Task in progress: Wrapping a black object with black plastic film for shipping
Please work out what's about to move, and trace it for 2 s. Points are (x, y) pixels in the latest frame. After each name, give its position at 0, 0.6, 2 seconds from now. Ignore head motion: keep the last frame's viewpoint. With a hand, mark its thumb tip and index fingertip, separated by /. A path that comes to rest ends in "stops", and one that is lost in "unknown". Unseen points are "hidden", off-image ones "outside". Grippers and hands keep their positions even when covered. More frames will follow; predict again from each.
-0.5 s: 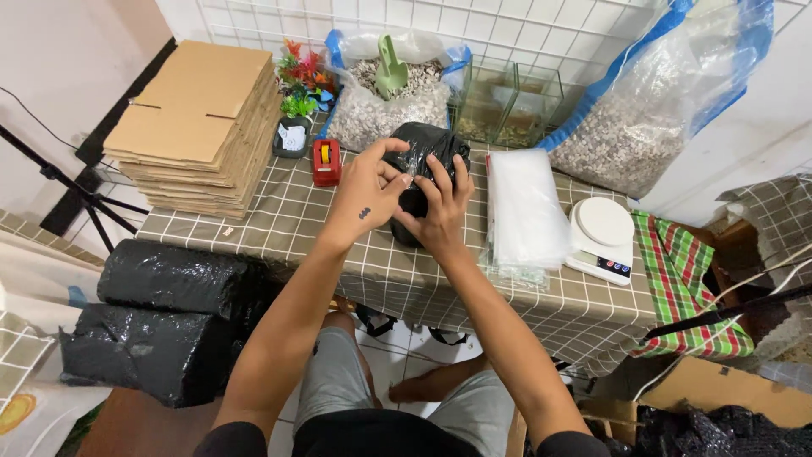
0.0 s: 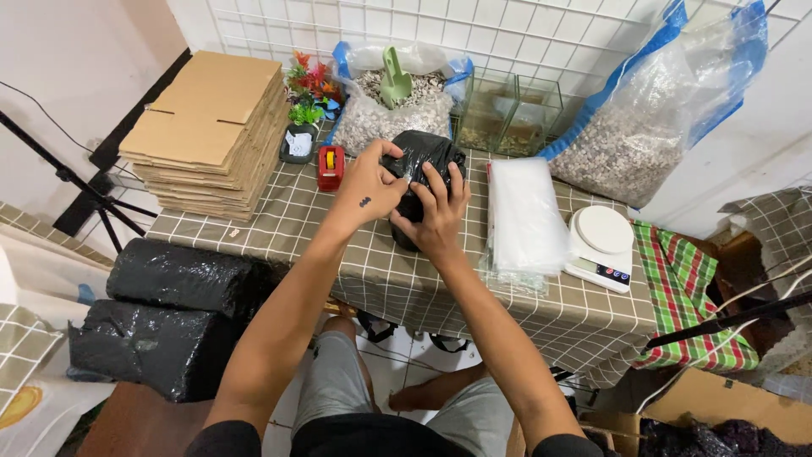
left hand: (400, 182)/(402, 159) (402, 184)/(376, 162) (373, 168)/(394, 167)
right hand: (389, 206)/(412, 184) (389, 204)/(410, 184) (391, 229)/(477, 181)

